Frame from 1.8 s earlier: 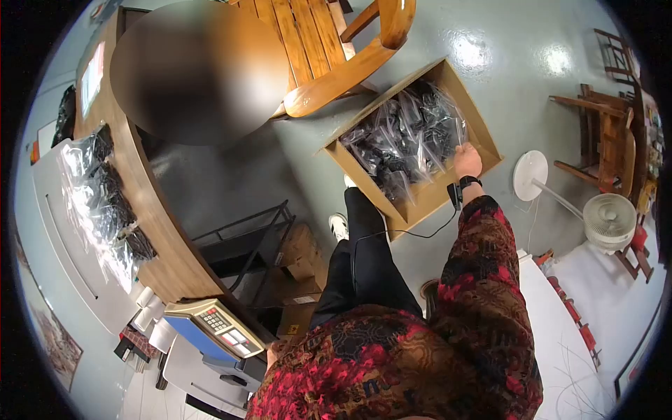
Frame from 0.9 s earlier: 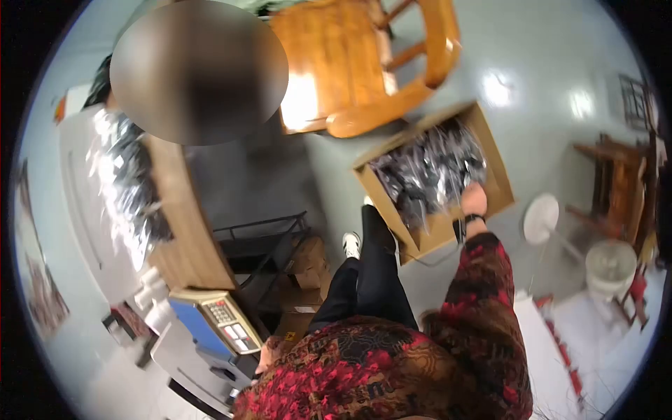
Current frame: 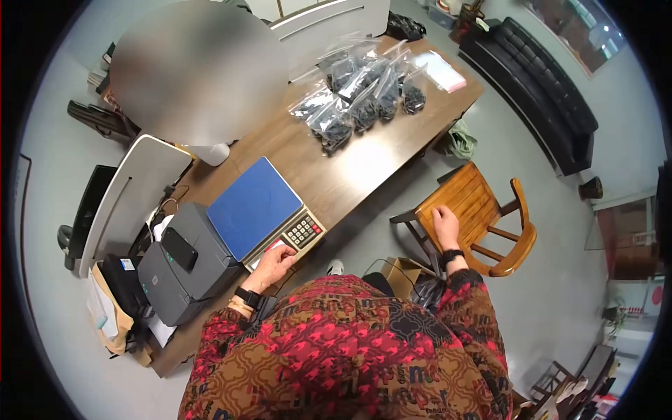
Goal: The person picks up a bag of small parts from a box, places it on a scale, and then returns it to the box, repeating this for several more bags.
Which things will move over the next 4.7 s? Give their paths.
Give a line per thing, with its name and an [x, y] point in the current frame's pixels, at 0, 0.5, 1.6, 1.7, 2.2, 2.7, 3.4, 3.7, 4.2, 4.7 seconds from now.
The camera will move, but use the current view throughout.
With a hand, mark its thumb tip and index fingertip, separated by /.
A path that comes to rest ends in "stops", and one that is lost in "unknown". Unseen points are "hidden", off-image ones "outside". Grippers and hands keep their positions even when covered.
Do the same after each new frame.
clear zip bag of small black parts: [332, 130] [332, 130] [288, 130] [280, 136] [246, 200] [238, 207] [249, 197] stops
left hand: [294, 259]/[293, 255] [278, 253]/[277, 252] [267, 279]/[264, 278] [260, 280]/[257, 279] [230, 308]/[229, 306] [221, 324]/[219, 322] [232, 326]/[228, 322] [232, 321]/[228, 317] [238, 311]/[232, 305] [238, 305]/[231, 297]
right hand: [435, 209]/[436, 210] [361, 114]/[360, 112] [292, 109]/[292, 105] [278, 115]/[278, 111] [218, 187]/[220, 181] [215, 200]/[217, 195] [220, 202]/[215, 189] [258, 187]/[255, 169] [413, 275]/[415, 272] [410, 326]/[408, 328]

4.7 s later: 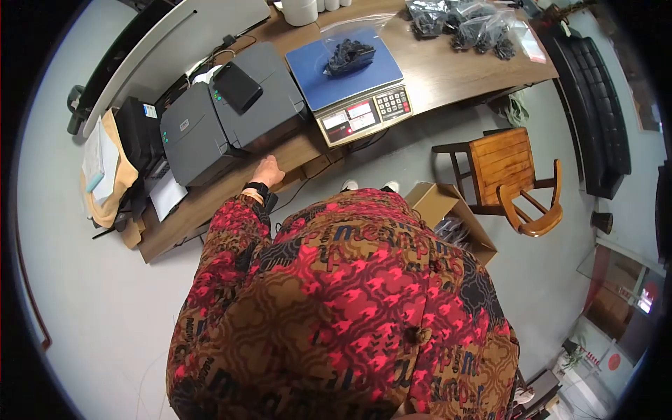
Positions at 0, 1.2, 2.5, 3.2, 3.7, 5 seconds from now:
right hand: [442, 248]/[439, 250] [453, 262]/[451, 264] [453, 255]/[450, 258] stops

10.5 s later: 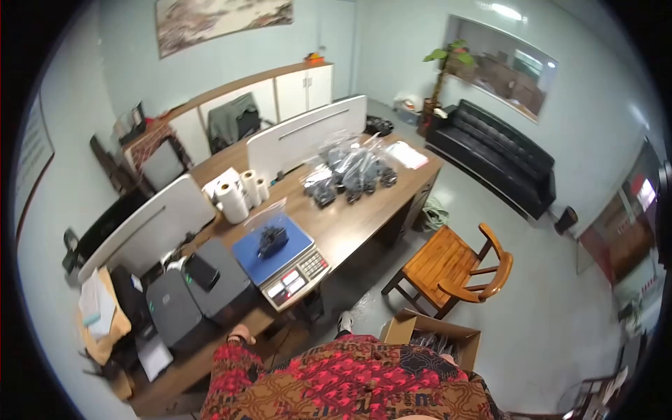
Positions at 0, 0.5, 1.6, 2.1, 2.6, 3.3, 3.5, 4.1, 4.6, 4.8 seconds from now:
left hand: [257, 340]/[249, 333] [255, 343]/[241, 333] [251, 345]/[242, 333] [258, 338]/[249, 336] [262, 298]/[258, 301] [239, 265]/[232, 261] [242, 265]/[230, 259] [249, 258]/[235, 244] stops
right hand: [432, 364]/[431, 363] [432, 370]/[433, 368] [413, 360]/[414, 358] [414, 367]/[416, 366] [409, 360]/[410, 358] [435, 365]/[435, 364] [439, 365]/[439, 364] [429, 373]/[429, 371] [424, 381]/[424, 380] [422, 379]/[423, 379]

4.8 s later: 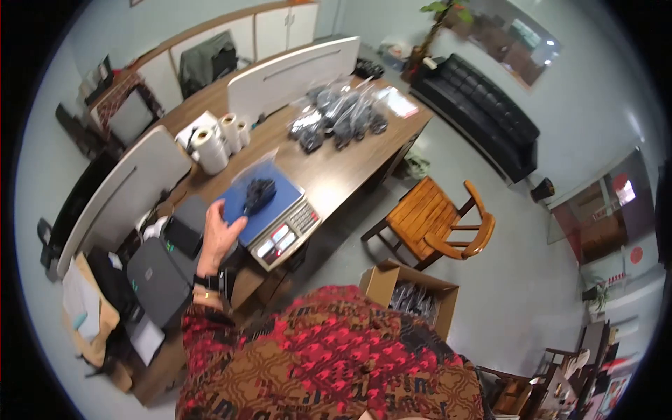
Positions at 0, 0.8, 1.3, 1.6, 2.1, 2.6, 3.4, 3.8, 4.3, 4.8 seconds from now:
clear zip bag of small black parts: [258, 191] [258, 191] [261, 190] [260, 192] [259, 190] [265, 184] [351, 264] [350, 301] [419, 310] [419, 325]
left hand: [243, 221]/[224, 202] [244, 176]/[230, 157] [259, 169]/[253, 163] [258, 162]/[252, 162] [252, 160]/[248, 160] [264, 156]/[260, 157] [365, 260]/[367, 260] [369, 293]/[373, 294] [338, 246]/[347, 238] [297, 272]/[306, 262]
right hand: [406, 332]/[407, 331] [403, 334]/[404, 333] [401, 338]/[403, 337] [400, 344]/[401, 343] [397, 345]/[397, 346] [405, 335]/[403, 338] [374, 273]/[381, 267] [379, 305]/[381, 306] [433, 323]/[433, 326] [435, 326]/[434, 331]

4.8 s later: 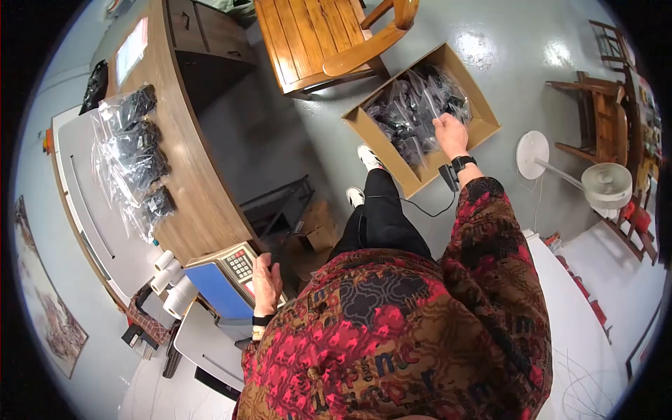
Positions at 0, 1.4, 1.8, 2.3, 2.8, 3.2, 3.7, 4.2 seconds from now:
clear zip bag of small black parts: [428, 122] [397, 124] [394, 131] [391, 132] [389, 133] hidden hidden hidden
left hand: [275, 266]/[269, 256] [302, 317]/[294, 309] [303, 309]/[296, 301] [306, 316]/[298, 306] [309, 311]/[302, 302] [301, 307]/[290, 297] [250, 333]/[236, 328] [232, 365]/[224, 363]
right hand: [435, 121]/[440, 124] [392, 127]/[395, 127] [395, 131]/[398, 132] [393, 130]/[394, 129] [390, 129]/[393, 129] [415, 133]/[419, 136] [398, 122]/[406, 121] [207, 191]/[214, 181]

